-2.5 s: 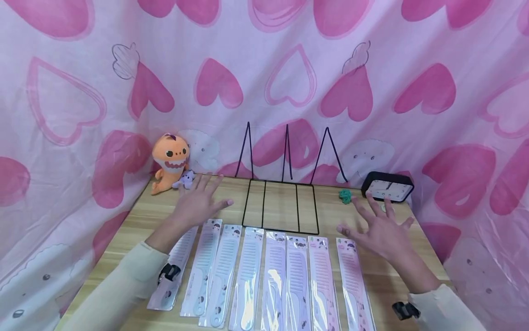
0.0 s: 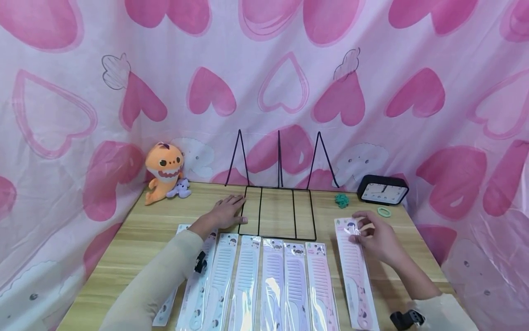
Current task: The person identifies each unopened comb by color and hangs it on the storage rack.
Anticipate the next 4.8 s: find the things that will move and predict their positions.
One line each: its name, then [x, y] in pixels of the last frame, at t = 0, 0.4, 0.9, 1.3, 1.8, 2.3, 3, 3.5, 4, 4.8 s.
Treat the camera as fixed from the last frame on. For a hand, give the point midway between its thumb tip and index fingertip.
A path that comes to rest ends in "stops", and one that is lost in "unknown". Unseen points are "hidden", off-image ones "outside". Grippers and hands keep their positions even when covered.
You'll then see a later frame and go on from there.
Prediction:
pink comb in clear packet: [355, 272] [346, 241] [335, 225] [332, 218] [324, 200] [319, 183] [315, 173] [314, 169] stops
right hand: [355, 229] [353, 208] [349, 198] [345, 191] [338, 173] [331, 156] [328, 147] [327, 145] [337, 161] [326, 243]

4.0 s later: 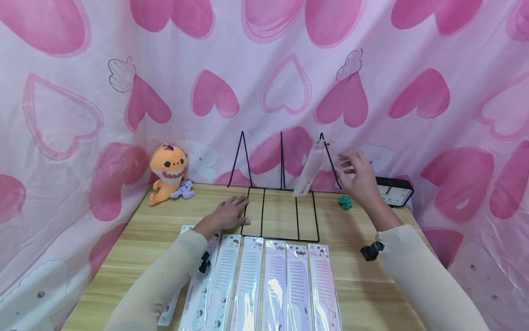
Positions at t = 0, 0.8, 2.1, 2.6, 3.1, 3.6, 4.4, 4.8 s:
pink comb in clear packet: [323, 288] [323, 288] [324, 286] [327, 277] [334, 249] [335, 233] [326, 213] [320, 195]
right hand: [339, 163] [329, 245] [327, 250] [334, 234] [348, 212] [352, 199] [344, 184] [339, 166]

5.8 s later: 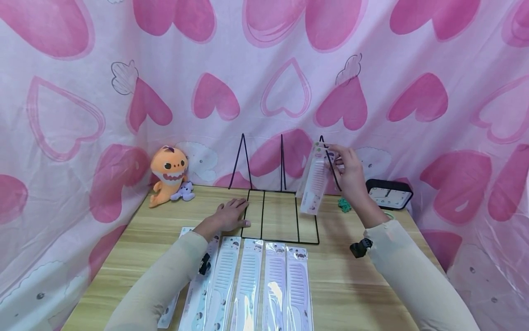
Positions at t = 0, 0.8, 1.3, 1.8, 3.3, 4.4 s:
right hand: [331, 155] [337, 167] [324, 219] [306, 256] [300, 260] [305, 250]

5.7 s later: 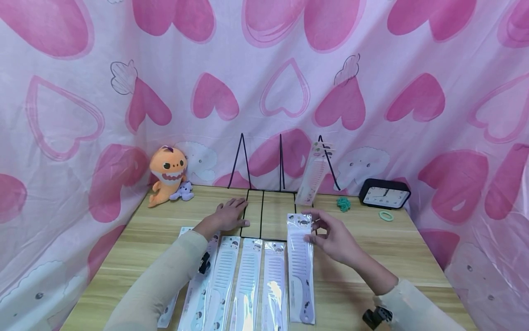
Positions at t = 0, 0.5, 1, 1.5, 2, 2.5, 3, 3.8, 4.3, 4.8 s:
purple comb in clear packet: [301, 268] [290, 246] [281, 230] [281, 223] [278, 202] [278, 186] [277, 175] stops
right hand: [305, 227] [295, 214] [291, 200] [289, 193] [287, 178] [286, 164] [285, 153] [286, 152] [288, 165] [286, 214]

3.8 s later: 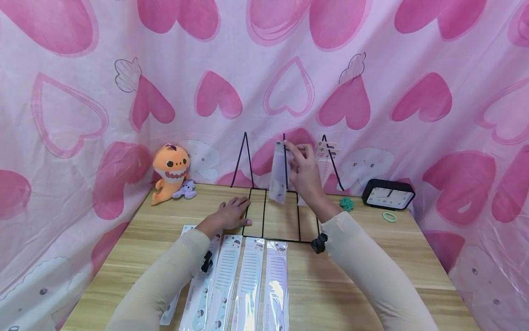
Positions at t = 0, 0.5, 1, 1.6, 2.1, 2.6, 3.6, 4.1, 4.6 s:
purple comb in clear packet: [277, 287] [277, 287] [277, 287] [277, 287] [276, 287] [276, 287] [278, 276] [284, 255] [284, 234]
right hand: [290, 151] [292, 164] [288, 214] [281, 254] [281, 255] [280, 253] [281, 234] [288, 216] [294, 200]

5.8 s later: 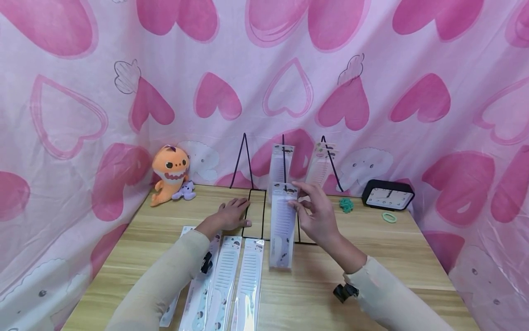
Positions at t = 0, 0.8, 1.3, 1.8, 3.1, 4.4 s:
purple comb in clear packet: [283, 225] [281, 193] [281, 185] [280, 183] stops
left hand: [251, 212] [251, 213] [251, 213] [251, 214] [251, 212] [230, 216]
right hand: [293, 194] [289, 165] [290, 159] [289, 158] [316, 231] [316, 233]

